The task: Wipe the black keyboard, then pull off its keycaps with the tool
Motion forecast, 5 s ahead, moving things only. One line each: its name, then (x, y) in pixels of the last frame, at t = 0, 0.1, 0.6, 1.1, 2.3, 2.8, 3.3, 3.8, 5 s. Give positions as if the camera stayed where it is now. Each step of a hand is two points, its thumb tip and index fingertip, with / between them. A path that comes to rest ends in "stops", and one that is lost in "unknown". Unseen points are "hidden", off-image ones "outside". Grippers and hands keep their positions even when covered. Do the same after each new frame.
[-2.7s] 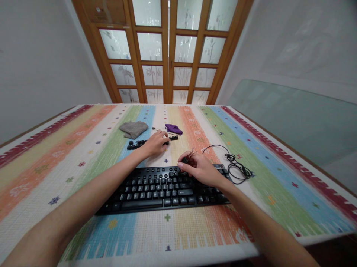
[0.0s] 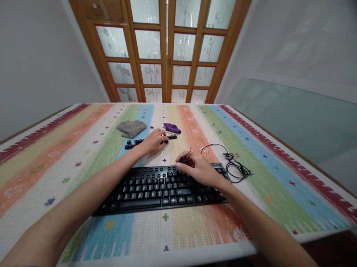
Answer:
wire keycap puller: (183, 160) (183, 160) (183, 160) (183, 160) (182, 160) (181, 161) (169, 157) (168, 153) (194, 146)
small black keycap: hidden hidden hidden hidden hidden hidden hidden (154, 165) (170, 141)
left hand: (164, 143)/(169, 143) (165, 143)/(169, 143) (167, 143)/(173, 142) (170, 143)/(173, 146) (165, 141)/(169, 142) (149, 163)/(153, 162) (152, 179)/(156, 173) (160, 178)/(162, 163) (172, 145)/(173, 142)
right hand: (176, 165)/(176, 165) (176, 165)/(176, 165) (176, 165)/(176, 165) (176, 165)/(176, 166) (175, 166)/(176, 166) (173, 165)/(175, 166) (163, 165)/(166, 168) (159, 156)/(163, 158) (186, 144)/(186, 146)

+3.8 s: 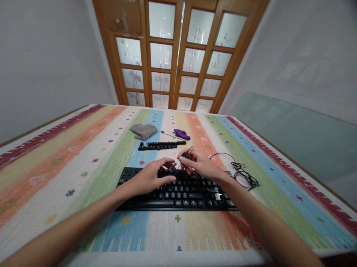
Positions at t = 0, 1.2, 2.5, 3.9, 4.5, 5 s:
wire keycap puller: (185, 156) (208, 152) (196, 162) (203, 157) (207, 158) (206, 160)
small black keycap: (173, 165) (184, 146) (180, 146) (184, 145) hidden hidden
small black keycap: hidden hidden hidden (184, 160) (181, 145) (182, 145)
left hand: (174, 179)/(176, 165) (184, 149)/(186, 147) (178, 149)/(180, 150) (185, 162)/(186, 161) (182, 147)/(183, 147) (183, 148)/(183, 146)
right hand: (178, 158)/(178, 161) (201, 149)/(199, 152) (186, 167)/(189, 169) (195, 157)/(195, 161) (201, 163)/(201, 165) (199, 162)/(200, 168)

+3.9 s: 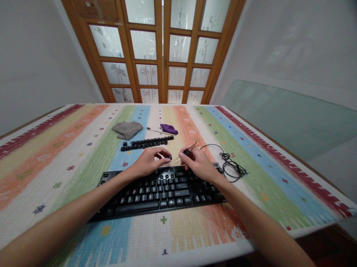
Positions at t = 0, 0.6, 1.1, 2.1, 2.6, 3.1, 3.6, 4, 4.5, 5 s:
wire keycap puller: (187, 153) (192, 154) (190, 155) (185, 157) (185, 157) (184, 158) (183, 158) (183, 159) (184, 159) (187, 169)
small black keycap: (169, 157) (168, 141) stops
left hand: (170, 160)/(171, 158) (169, 143)/(170, 143) (170, 144)/(171, 142) (166, 142)/(167, 141) (163, 137)/(165, 133) (165, 134)/(166, 137) (165, 134)/(165, 135) (166, 134)/(165, 138) (165, 133)/(165, 136) (172, 165)/(172, 167)
right hand: (178, 154)/(180, 158) (185, 159)/(186, 161) (184, 158)/(185, 164) (181, 158)/(186, 167) (182, 158)/(186, 166) (181, 159)/(186, 167) (180, 159)/(185, 168) (180, 160)/(184, 169) (182, 160)/(186, 168) (183, 175)/(189, 176)

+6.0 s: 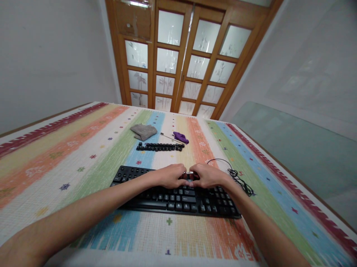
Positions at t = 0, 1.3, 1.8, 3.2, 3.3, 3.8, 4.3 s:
wire keycap puller: (190, 177) (190, 149) (175, 152) (130, 166) (128, 165) (128, 165) (112, 165)
medium black keycap: hidden (116, 179) (116, 179) (116, 179) (116, 179) (116, 179) (118, 171)
left hand: (189, 185)/(184, 181) (125, 156)/(126, 160) (123, 161)/(123, 167) (121, 165)/(118, 172) (121, 166)/(120, 172) (122, 167)/(122, 172) (116, 170)/(116, 175)
right hand: (190, 186)/(195, 181) (188, 150)/(188, 150) (170, 144)/(170, 151) (118, 174)/(120, 174) (115, 176)/(119, 175) (118, 171)/(119, 172) (107, 173)/(111, 176)

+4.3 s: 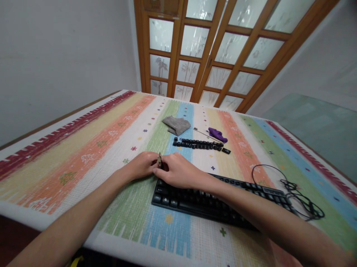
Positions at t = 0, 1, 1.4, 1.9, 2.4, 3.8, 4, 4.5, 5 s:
wire keycap puller: (160, 162) (181, 143) (177, 146) (181, 149) (195, 156) (177, 161) (180, 155) (189, 145) hidden
medium black keycap: (165, 169) (168, 152) (166, 152) (166, 151) (166, 149) (167, 147) (166, 146) (167, 147) hidden
small black keycap: hidden hidden hidden hidden hidden hidden (170, 180) (152, 173) (152, 172)
left hand: (157, 165)/(157, 170) (166, 154)/(167, 151) (166, 157)/(164, 154) (168, 154)/(163, 154) (166, 150)/(165, 150) (172, 147)/(171, 148) stops
right hand: (156, 170)/(160, 174) (169, 145)/(172, 148) (167, 148)/(167, 151) (173, 150)/(172, 152) (184, 157)/(185, 167) (165, 167)/(172, 177) (171, 152)/(174, 163) (181, 146)/(182, 153) (155, 168)/(158, 167)

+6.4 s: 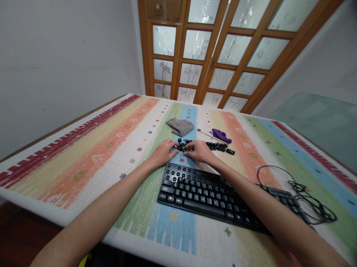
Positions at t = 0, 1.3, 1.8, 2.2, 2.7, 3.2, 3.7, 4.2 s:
right hand: (185, 153)/(183, 150) (187, 150)/(183, 148) (187, 147)/(184, 145) (183, 141)/(182, 142) (183, 143)/(183, 144) (182, 145)/(185, 148) (185, 141)/(184, 142) (199, 140)/(194, 144)

